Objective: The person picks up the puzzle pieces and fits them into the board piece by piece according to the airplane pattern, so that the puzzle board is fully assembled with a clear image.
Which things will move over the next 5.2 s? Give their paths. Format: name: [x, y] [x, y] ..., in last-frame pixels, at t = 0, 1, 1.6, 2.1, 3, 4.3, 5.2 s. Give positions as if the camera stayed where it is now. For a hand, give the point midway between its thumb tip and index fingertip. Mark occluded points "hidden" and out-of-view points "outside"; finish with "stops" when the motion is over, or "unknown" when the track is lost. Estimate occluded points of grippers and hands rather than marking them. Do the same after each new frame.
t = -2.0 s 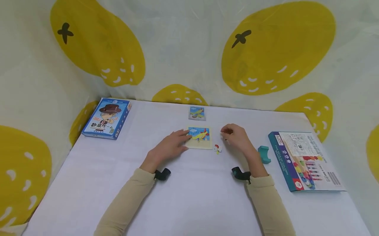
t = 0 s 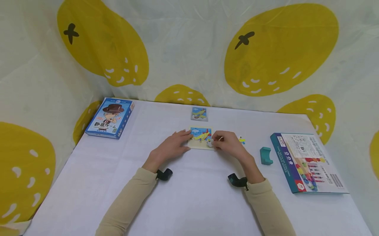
white puzzle piece with red spot: [210, 142] [195, 142] [195, 143] [194, 143] [194, 143] [194, 143] hidden
yellow and red puzzle piece: hidden [231, 139] [231, 139] [231, 139] [230, 139] [204, 140] [201, 142]
right hand: [216, 143] [200, 141] [200, 142] [205, 139] [236, 140] [212, 141] [206, 143]

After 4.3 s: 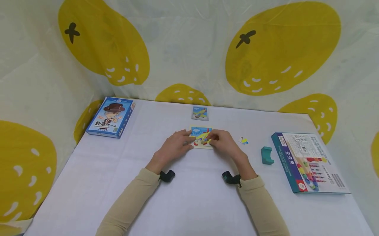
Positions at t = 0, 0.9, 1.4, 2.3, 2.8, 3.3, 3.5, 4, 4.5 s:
yellow and blue puzzle piece: [244, 141] [244, 141] [244, 141] hidden hidden [243, 142] [241, 142] [229, 138] [221, 139]
right hand: [212, 141] [206, 143] [208, 144] [241, 136] [247, 138] [246, 139] [243, 138] [234, 136] [227, 139]

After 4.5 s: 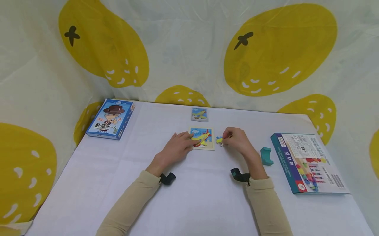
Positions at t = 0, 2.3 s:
yellow and blue puzzle piece: [220, 140] [207, 142]
right hand: [226, 140] [213, 143]

